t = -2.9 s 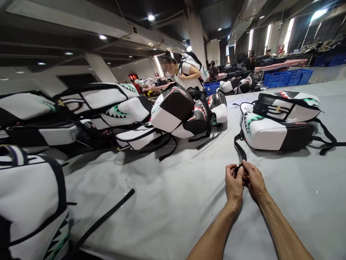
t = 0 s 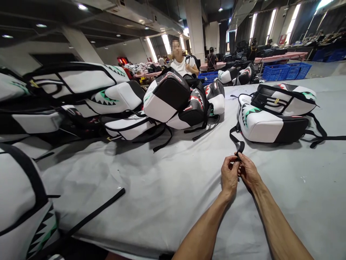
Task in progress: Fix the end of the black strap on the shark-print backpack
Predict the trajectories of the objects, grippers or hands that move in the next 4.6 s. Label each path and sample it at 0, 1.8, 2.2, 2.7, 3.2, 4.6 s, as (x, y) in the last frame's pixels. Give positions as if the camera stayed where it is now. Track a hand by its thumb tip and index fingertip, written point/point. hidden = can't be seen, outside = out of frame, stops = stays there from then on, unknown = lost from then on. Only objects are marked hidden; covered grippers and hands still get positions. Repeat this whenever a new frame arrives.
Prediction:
left hand: (239, 160)/(238, 159) (238, 158)/(238, 157) (235, 157)/(234, 158) (235, 157)/(230, 158) (236, 158)/(230, 155) (240, 156)/(236, 154)

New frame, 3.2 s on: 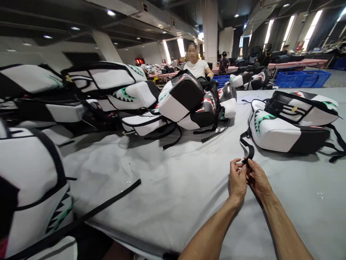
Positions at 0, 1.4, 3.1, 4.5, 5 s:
right hand: (247, 160)/(243, 160) (253, 154)/(246, 156) (252, 153)/(245, 155) (244, 165)/(244, 164) (242, 166)/(246, 167)

